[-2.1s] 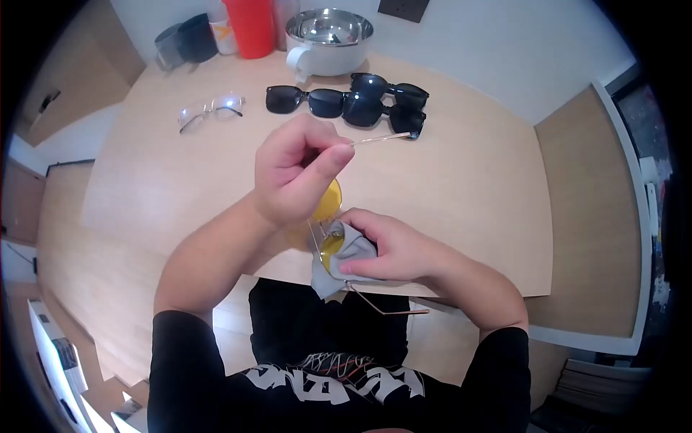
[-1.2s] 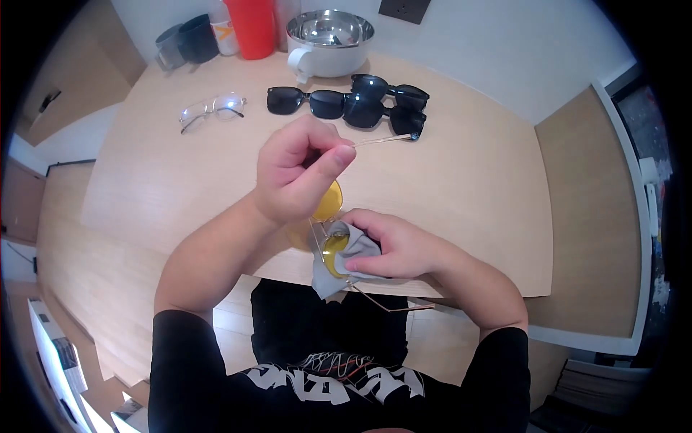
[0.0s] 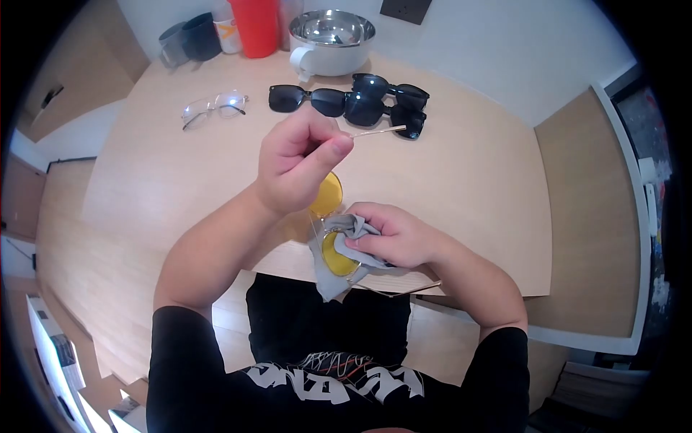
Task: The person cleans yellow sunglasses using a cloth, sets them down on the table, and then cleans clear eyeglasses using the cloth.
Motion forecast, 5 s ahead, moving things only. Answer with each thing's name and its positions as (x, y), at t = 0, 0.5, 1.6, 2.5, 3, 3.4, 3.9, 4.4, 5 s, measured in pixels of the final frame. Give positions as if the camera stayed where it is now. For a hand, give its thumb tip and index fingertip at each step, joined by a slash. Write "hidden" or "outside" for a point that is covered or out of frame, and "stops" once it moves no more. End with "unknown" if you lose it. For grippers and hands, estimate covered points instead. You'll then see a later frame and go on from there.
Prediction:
yellow-lens sunglasses: (329, 221) (327, 228) (327, 227) (323, 227) (320, 228) stops
left hand: (340, 141)/(331, 148) (353, 154)/(341, 159) (338, 144)/(330, 150) (323, 121)/(314, 132) (321, 119)/(318, 130) (323, 121)/(321, 132) stops
right hand: (349, 247)/(334, 232) (348, 267)/(333, 237) (354, 266)/(330, 236) (350, 276)/(332, 250) (350, 274)/(338, 259) (351, 276)/(340, 264) (350, 275)/(343, 265) (348, 272)/(338, 257) (348, 278)/(335, 259)

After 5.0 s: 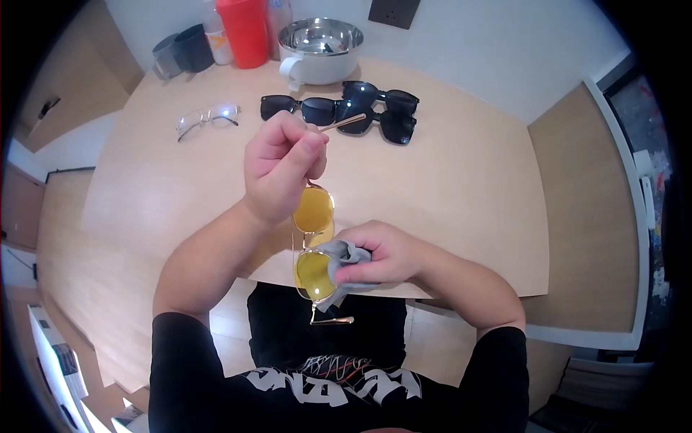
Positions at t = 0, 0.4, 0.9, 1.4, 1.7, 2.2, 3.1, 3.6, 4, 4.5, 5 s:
right hand: (339, 285)/(327, 266) (342, 283)/(331, 266) (342, 282)/(327, 264) (341, 286)/(323, 267) (341, 286)/(325, 265) (340, 290)/(328, 270) (343, 292)/(329, 270) (343, 300)/(327, 273) (344, 291)/(332, 271) (340, 278)/(334, 270) (341, 279)/(335, 275)

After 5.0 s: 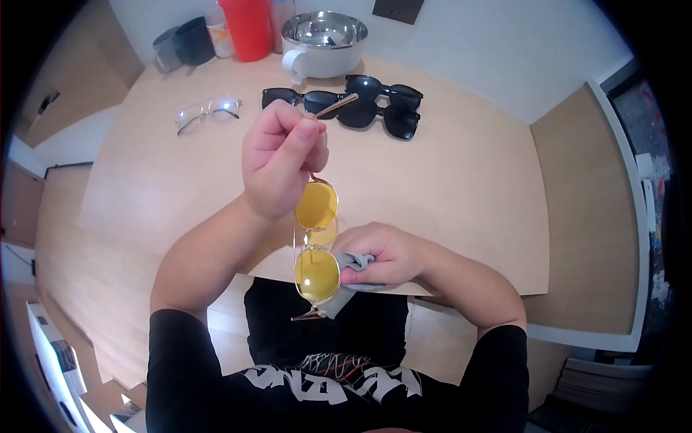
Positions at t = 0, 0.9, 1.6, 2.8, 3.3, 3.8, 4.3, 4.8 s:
yellow-lens sunglasses: (315, 238) (315, 210) (324, 225) (328, 218) (340, 210) (328, 225) stops
grey cleaning cloth: (349, 273) (341, 239) (341, 263) (361, 221) (398, 169) (351, 224) (365, 225) (359, 220)
left hand: (307, 125)/(307, 134) (303, 115)/(299, 124) (325, 136)/(316, 144) (318, 127)/(311, 134) (317, 131)/(306, 139) (331, 149)/(321, 153) (342, 163)/(333, 164) (334, 152)/(324, 157)
right hand: (344, 277)/(337, 273) (348, 239)/(327, 226) (335, 239)/(330, 235) (378, 213)/(380, 202) (408, 176)/(418, 159) (351, 230)/(341, 219) (340, 233)/(344, 225) (344, 226)/(351, 222)

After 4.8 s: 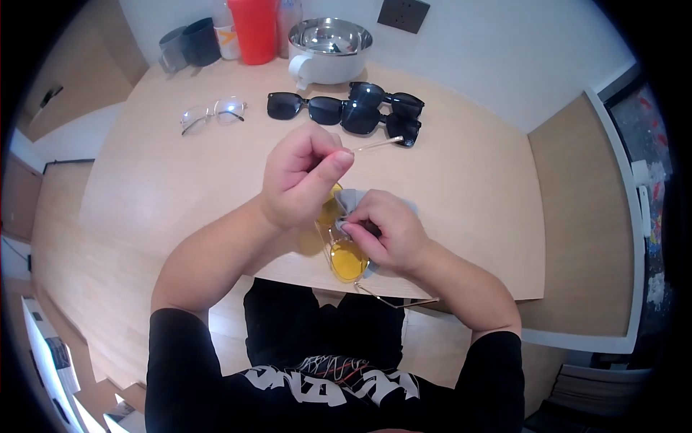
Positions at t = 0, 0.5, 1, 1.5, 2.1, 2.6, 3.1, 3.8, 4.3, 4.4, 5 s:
yellow-lens sunglasses: (335, 232) (341, 224) (347, 213) (347, 210) (356, 205) stops
grey cleaning cloth: (365, 224) (368, 203) (425, 196) (411, 169) stops
left hand: (344, 160)/(334, 164) (332, 142)/(321, 149) (325, 135)/(313, 143) (324, 130)/(315, 136) (326, 129)/(319, 138) (348, 146)/(338, 153) (359, 152)/(346, 157) (366, 187)/(363, 183) (353, 179)/(358, 174) (351, 178)/(354, 172) (350, 208)/(348, 201)
right hand: (349, 230)/(356, 226) (371, 206)/(375, 202) (443, 162)/(454, 157) (427, 213)/(421, 211) (418, 216)/(417, 219) (385, 196)/(382, 183) (390, 194)/(382, 179) (399, 186)/(390, 181) (395, 182)/(395, 176) (393, 184)/(393, 178) (391, 203)/(386, 198)

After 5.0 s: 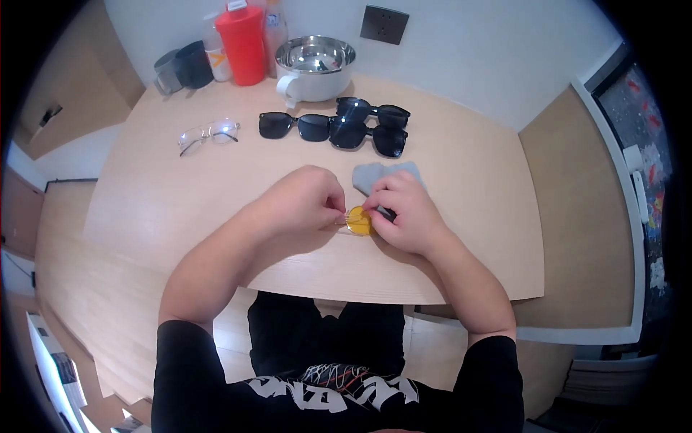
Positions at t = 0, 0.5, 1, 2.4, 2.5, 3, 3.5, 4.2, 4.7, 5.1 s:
yellow-lens sunglasses: (347, 219) (346, 220) (335, 227) (322, 242) (324, 250) (316, 282) (451, 179) (447, 120) (444, 116) (443, 101)
left hand: (338, 219)/(337, 213) (332, 221)/(332, 214) (327, 217)/(329, 216) (318, 177)/(320, 177) (316, 178)/(318, 177) (314, 179)/(315, 177) (321, 185)/(319, 186) (327, 183)/(325, 184) (330, 182)/(329, 182) (332, 182)/(331, 183)
right hand: (379, 212)/(373, 208) (369, 223)/(366, 219) (372, 226)/(369, 216) (331, 237)/(327, 232) (329, 242)/(323, 234) (324, 283)/(323, 274) (453, 181)/(453, 168) (450, 120)/(449, 112) (454, 110)/(453, 112) (450, 100)/(450, 98)

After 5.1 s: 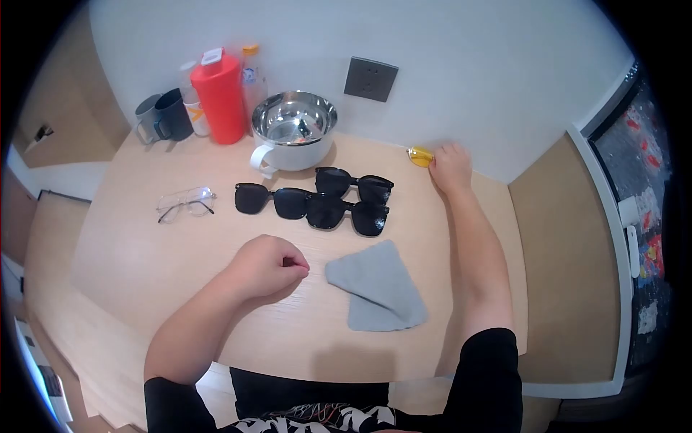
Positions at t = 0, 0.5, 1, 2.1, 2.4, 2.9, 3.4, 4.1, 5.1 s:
grey cleaning cloth: (378, 288) (378, 288) (378, 288) (378, 288) (378, 288) (386, 293) (395, 320) (373, 332) (374, 343)
clear wire-frame eyeglasses: (185, 202) (185, 202) (185, 202) (185, 202) (185, 202) (190, 200) (274, 244) (367, 299) (364, 326)
right hand: (438, 161)/(438, 157) (434, 154)/(436, 153) (434, 155)/(435, 155) (410, 246)/(407, 245) (393, 256)/(401, 249) (404, 259)/(403, 250) (410, 286)/(406, 285) (374, 324)/(372, 297) (384, 325)/(374, 301)

